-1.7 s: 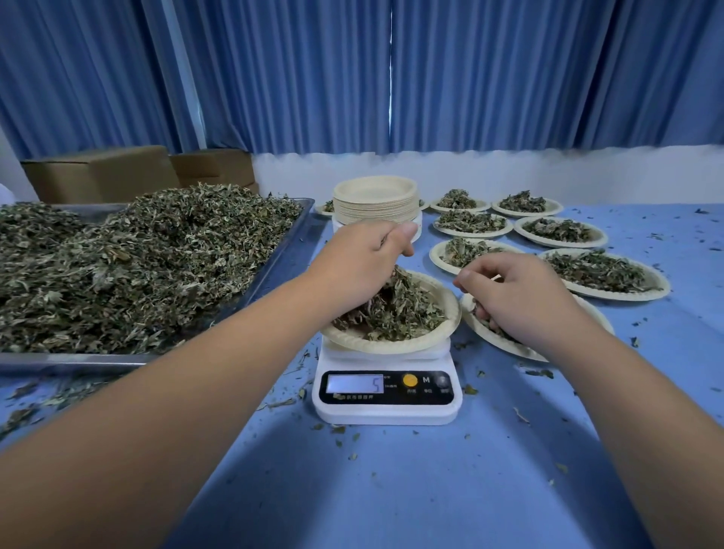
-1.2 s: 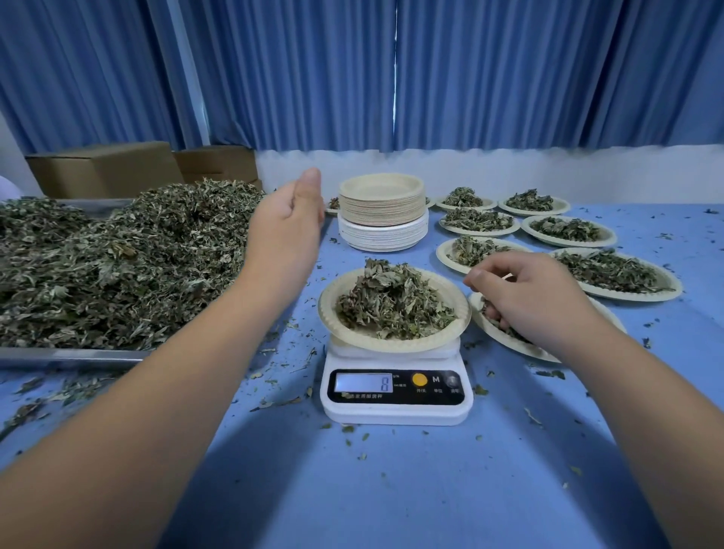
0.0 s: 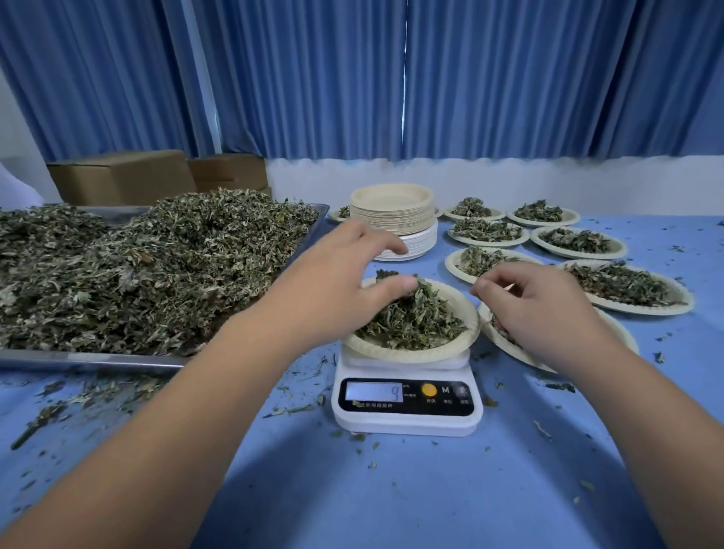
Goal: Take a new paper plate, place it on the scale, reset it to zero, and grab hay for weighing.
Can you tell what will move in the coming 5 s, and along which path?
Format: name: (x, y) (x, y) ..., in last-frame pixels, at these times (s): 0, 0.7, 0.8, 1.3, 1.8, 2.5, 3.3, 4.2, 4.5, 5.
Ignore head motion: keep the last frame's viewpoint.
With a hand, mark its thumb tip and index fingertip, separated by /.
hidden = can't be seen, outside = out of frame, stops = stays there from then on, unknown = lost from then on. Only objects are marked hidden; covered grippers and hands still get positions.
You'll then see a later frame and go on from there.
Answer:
pinch of hay: hidden (420, 287) (418, 274) (260, 244) hidden hidden hidden hidden hidden hidden
pinch of hay: hidden hidden hidden hidden hidden hidden hidden (383, 298) (385, 284) (282, 241)
left hand: (416, 277)/(410, 247) (427, 264)/(441, 270) (414, 244)/(430, 249) (243, 230)/(253, 217) (224, 264)/(240, 264) (294, 261)/(310, 263) (385, 318)/(405, 294) (379, 287)/(394, 285) (369, 274)/(383, 269) (259, 234)/(268, 223)

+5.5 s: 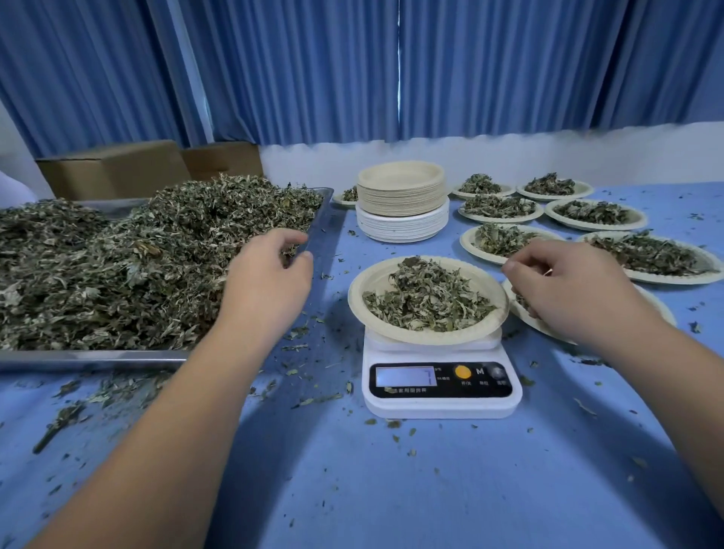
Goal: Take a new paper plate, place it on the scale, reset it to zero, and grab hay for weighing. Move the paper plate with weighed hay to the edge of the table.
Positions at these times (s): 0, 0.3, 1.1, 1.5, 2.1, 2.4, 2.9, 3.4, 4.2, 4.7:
beige paper plate with hay: (428, 299) (433, 298) (698, 300) outside outside outside stops
beige paper plate: (400, 175) (400, 175) (400, 175) (400, 175) (400, 175) (400, 175) (400, 175) (400, 175) (390, 166) (378, 165)
left hand: (309, 247)/(310, 233) (373, 266)/(374, 279) (425, 281)/(448, 276) (409, 281)/(429, 285) (406, 283)/(423, 288) (397, 278)/(412, 283) (360, 269)/(367, 268) (347, 273)/(356, 271) stops
right hand: (509, 263)/(503, 278) (503, 277)/(496, 294) outside outside outside outside (436, 218)/(444, 215) (403, 197)/(402, 186) (401, 166)/(395, 170) (396, 195)/(397, 200)

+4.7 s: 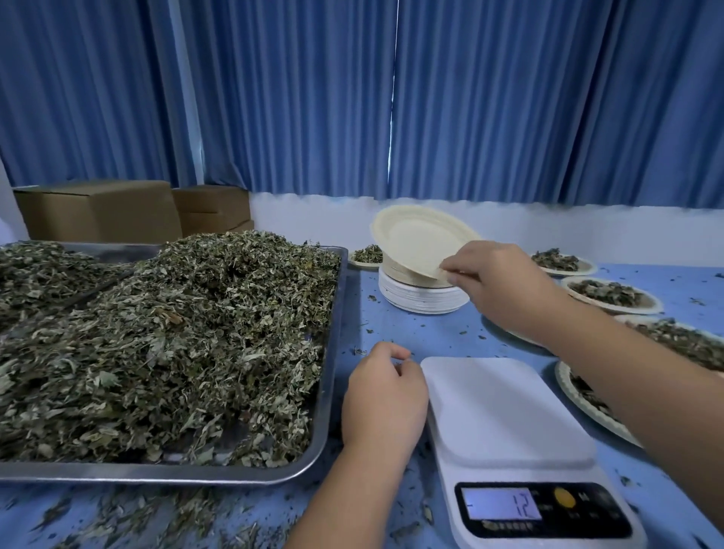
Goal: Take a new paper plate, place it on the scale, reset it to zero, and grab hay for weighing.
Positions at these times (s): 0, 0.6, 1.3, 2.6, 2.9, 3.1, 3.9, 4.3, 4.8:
beige paper plate: (425, 241) (491, 374) (497, 396) (521, 401) stops
handful of hay: hidden hidden hidden hidden hidden (281, 392) (369, 313) (500, 318) (524, 400)
left hand: (405, 359)/(415, 355) (353, 320)/(349, 315) (353, 362)/(310, 376) (336, 402)/(292, 424) (321, 392)/(289, 416) (322, 382)/(294, 397) (407, 299)/(389, 333) (532, 306)/(508, 330) (558, 339)/(545, 327)
right hand: (455, 277)/(453, 280) (558, 418)/(520, 405) (562, 418)/(557, 428) (635, 506)/(697, 545) (617, 513)/(679, 544) (615, 510)/(680, 534) (579, 422)/(609, 473) (579, 403)/(596, 434) (574, 380)/(587, 420)

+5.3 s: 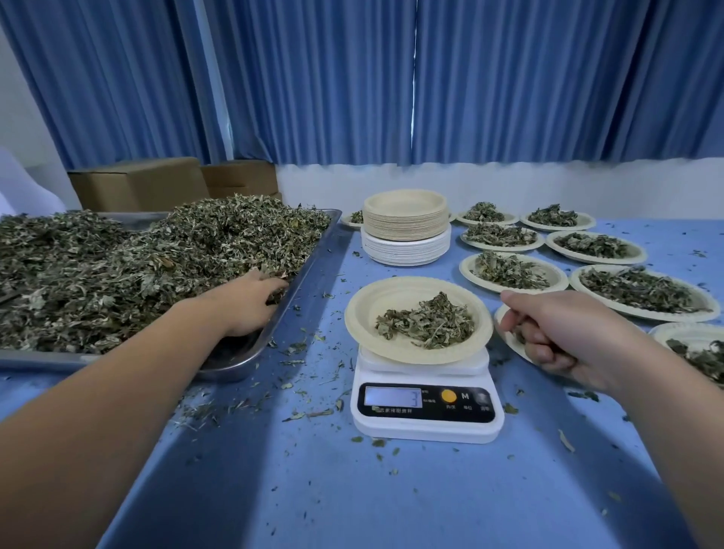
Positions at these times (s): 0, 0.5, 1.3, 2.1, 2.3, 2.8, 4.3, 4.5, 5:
left hand: (275, 306)/(282, 284) (279, 298)/(274, 300) (288, 327)/(267, 343) (268, 295)/(237, 323) (271, 276)/(235, 302) (319, 216)/(297, 254) (305, 364)/(323, 367) (302, 359)/(325, 364) (301, 328)/(322, 333)

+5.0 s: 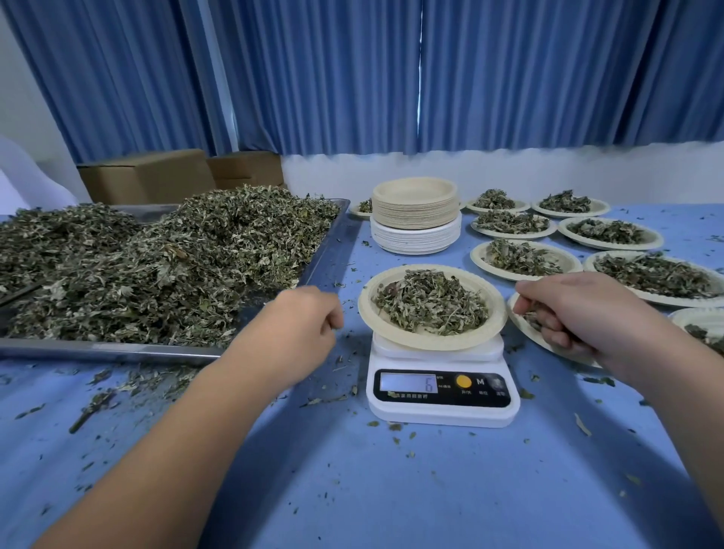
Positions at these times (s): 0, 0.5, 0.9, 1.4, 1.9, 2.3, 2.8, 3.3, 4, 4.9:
handful of hay: hidden hidden hidden hidden (359, 247) (424, 293) hidden hidden hidden hidden
left hand: (315, 316)/(336, 321) (265, 304)/(230, 335) (294, 306)/(267, 333) (272, 287)/(248, 327) (370, 187)/(357, 238) (448, 211)/(458, 238) (351, 318)/(356, 316) (373, 351)/(378, 332) (333, 322)/(339, 329) (448, 270)/(443, 239)

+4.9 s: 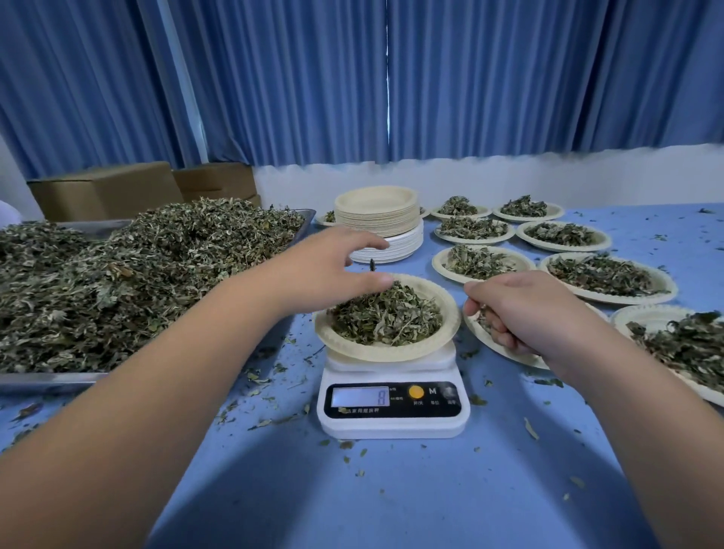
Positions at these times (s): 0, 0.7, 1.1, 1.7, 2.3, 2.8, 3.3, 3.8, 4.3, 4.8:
left hand: (398, 280)/(395, 248) (405, 302)/(415, 301) (394, 274)/(403, 271) (242, 260)/(243, 257) (357, 309)/(365, 292) (389, 321)/(401, 310) (350, 289)/(355, 281) (248, 254)/(250, 245) (238, 295)/(233, 278) (307, 276)/(318, 275)

